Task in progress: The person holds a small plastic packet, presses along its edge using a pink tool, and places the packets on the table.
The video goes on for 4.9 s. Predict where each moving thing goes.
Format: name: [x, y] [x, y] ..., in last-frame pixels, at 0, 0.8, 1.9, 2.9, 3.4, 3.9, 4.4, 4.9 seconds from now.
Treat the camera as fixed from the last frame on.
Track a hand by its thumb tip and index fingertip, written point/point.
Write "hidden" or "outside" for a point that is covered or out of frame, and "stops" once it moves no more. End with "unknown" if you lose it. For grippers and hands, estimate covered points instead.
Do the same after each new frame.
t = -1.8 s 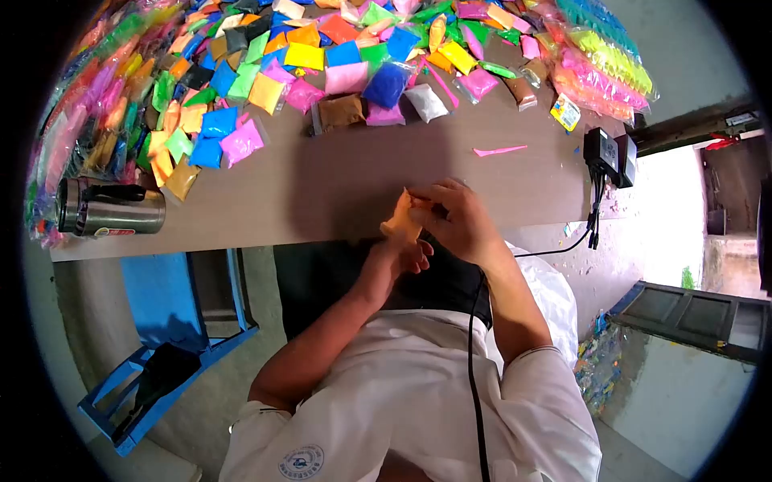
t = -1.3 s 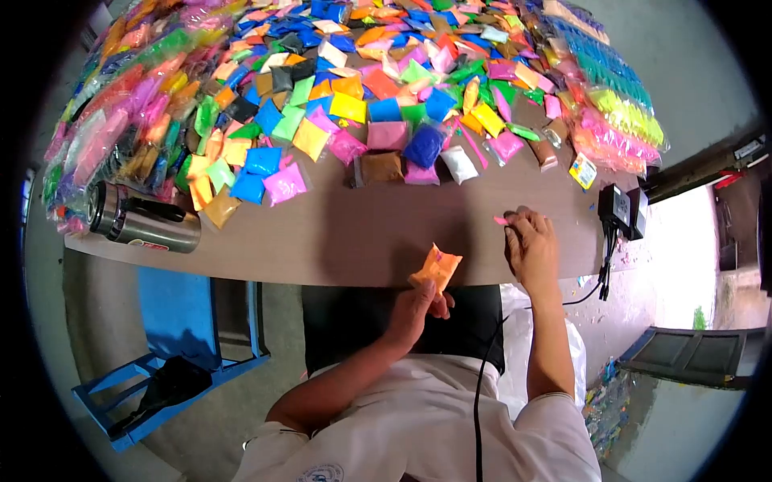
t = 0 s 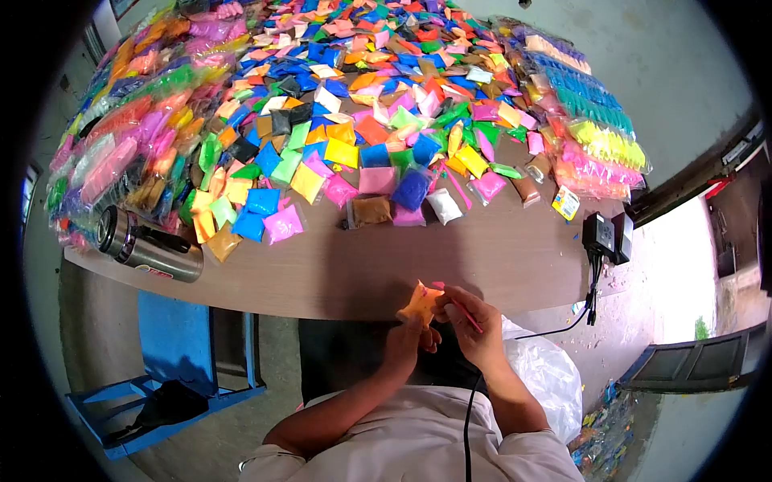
pink plastic sculpting tool: [460, 308] [455, 294] [456, 324] [462, 324] [457, 330] [450, 322] [446, 323] [458, 300]
right hand: [450, 307]/[445, 294] [445, 294]/[441, 290] [441, 313]/[441, 306] [453, 308]/[450, 302] [449, 317]/[447, 315] [447, 308]/[442, 303] [436, 315]/[433, 309] [446, 297]/[442, 290]

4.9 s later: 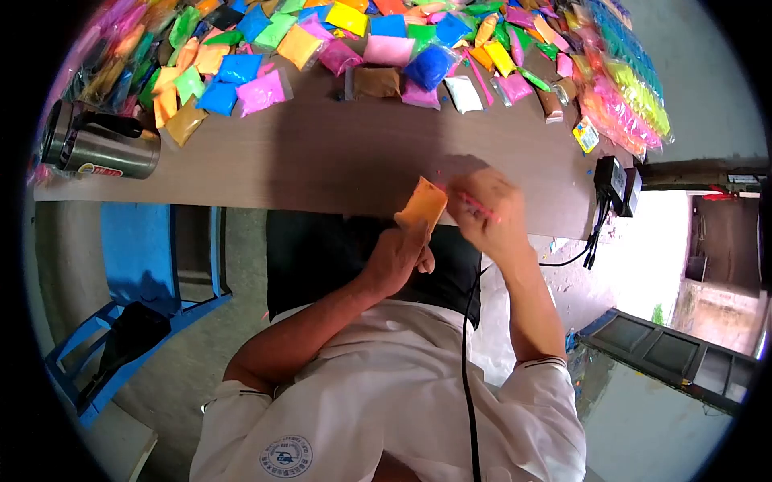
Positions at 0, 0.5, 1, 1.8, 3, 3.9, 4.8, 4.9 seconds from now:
pink plastic sculpting tool: [474, 205] [450, 221] [468, 186] [437, 205] [456, 202] [461, 254] [464, 255] [468, 242]
right hand: [458, 198]/[457, 188] [446, 205]/[445, 200] [455, 183]/[456, 179] [422, 188]/[426, 184] [438, 204]/[440, 199] [445, 224]/[445, 225] [446, 225]/[451, 231] [452, 216]/[457, 223]

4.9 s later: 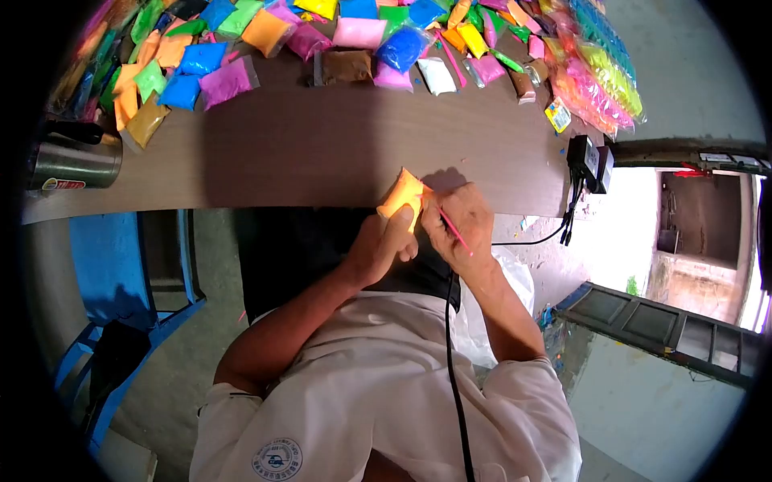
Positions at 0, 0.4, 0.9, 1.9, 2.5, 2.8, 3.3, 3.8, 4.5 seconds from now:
orange clay packet: [404, 198] [406, 196] [402, 198] [401, 201] [401, 205] [409, 206] [416, 207] [420, 208] [426, 209]
pink plastic sculpting tool: [450, 225] [455, 224] [448, 221] [452, 208] [442, 212] [450, 215] [457, 225] [452, 240] [474, 201]
left hand: [407, 209]/[407, 240] [410, 206]/[410, 243] [409, 214]/[406, 253] [403, 214]/[402, 254] [412, 219]/[405, 251] [415, 219]/[401, 238] [421, 228]/[407, 223] [424, 232]/[417, 227] [428, 230]/[424, 213]
right hand: [432, 200]/[439, 207] [437, 199]/[442, 205] [427, 199]/[431, 201] [428, 187]/[434, 189] [418, 196]/[429, 199] [425, 196]/[433, 194] [437, 202]/[441, 204] [432, 213]/[435, 213] [462, 187]/[461, 183]

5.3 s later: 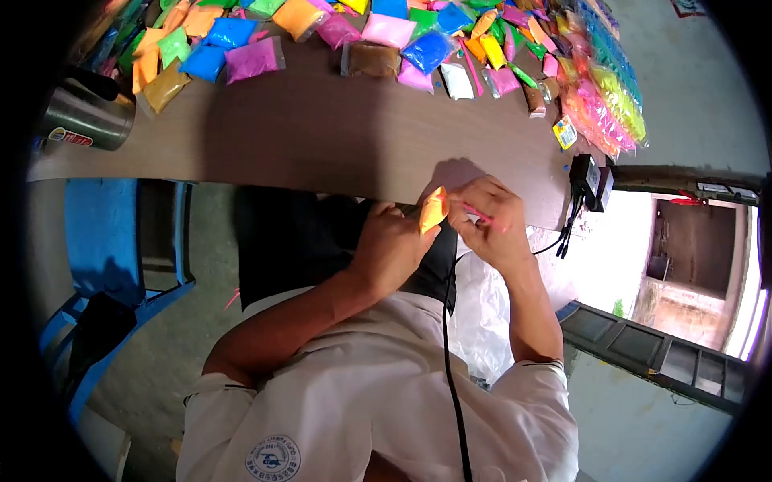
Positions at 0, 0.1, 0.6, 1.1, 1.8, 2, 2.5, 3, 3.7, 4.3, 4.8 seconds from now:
orange clay packet: [433, 210] [433, 209] [433, 210] [439, 189] [425, 187] [420, 190] [421, 192] [424, 188] [424, 188] [423, 188] [417, 192]
pink plastic sculpting tool: [478, 216] [473, 222] [489, 188] [498, 182] [495, 195] [475, 204] [472, 195] [479, 179] [474, 174] [473, 185] [467, 194]
left hand: [434, 230]/[424, 226] [433, 230]/[423, 227] [431, 234]/[421, 228] [433, 238]/[412, 253] [429, 205]/[422, 239] [427, 209]/[417, 245] [424, 206]/[414, 241] [423, 207]/[407, 243] [424, 205]/[409, 243] [423, 208]/[410, 244] [423, 213]/[407, 247]
right hand: [457, 204]/[461, 201] [458, 201]/[461, 197] [468, 180]/[464, 182] [485, 176]/[475, 180] [477, 182]/[475, 184] [451, 194]/[454, 191] [451, 187]/[456, 187] [460, 175]/[465, 174] [457, 169]/[459, 172] [458, 180]/[462, 181] [455, 183]/[460, 187]

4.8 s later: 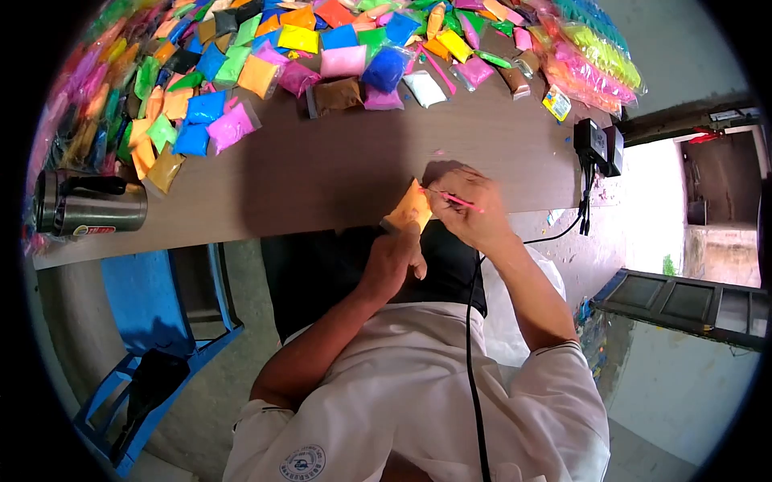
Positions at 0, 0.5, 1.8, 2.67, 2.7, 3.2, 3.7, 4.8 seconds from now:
pink plastic sculpting tool: [454, 200] [465, 182] [471, 204] [457, 185] [459, 184] [442, 190] [464, 220] [457, 222]
right hand: [440, 192]/[445, 195] [448, 179]/[453, 178] [455, 195]/[462, 199] [439, 188]/[447, 189] [440, 184]/[448, 185] [427, 187]/[435, 191] [442, 207]/[449, 209] [438, 210]/[444, 215]

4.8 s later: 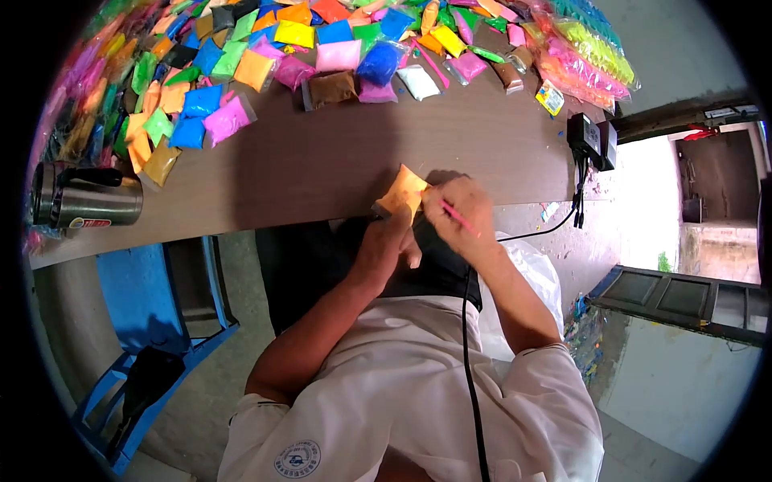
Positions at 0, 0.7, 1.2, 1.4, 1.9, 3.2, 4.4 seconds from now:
orange clay packet: [403, 194] [396, 190] [399, 193] [395, 197] [395, 200] [390, 199] [381, 203]
pink plastic sculpting tool: [451, 212] [444, 144] [444, 178] [450, 207] [445, 216] [425, 198] [422, 209]
left hand: [407, 207]/[396, 246] [399, 209]/[397, 252] [391, 207]/[389, 246] [391, 205]/[390, 243] [400, 215]/[396, 248] [397, 214]/[397, 254] [391, 212]/[400, 234]
right hand: [432, 200]/[438, 205] [423, 153]/[428, 153] [412, 190]/[419, 188] [419, 198]/[427, 202] [422, 196]/[427, 197] [404, 195]/[408, 188] [401, 202]/[405, 199]

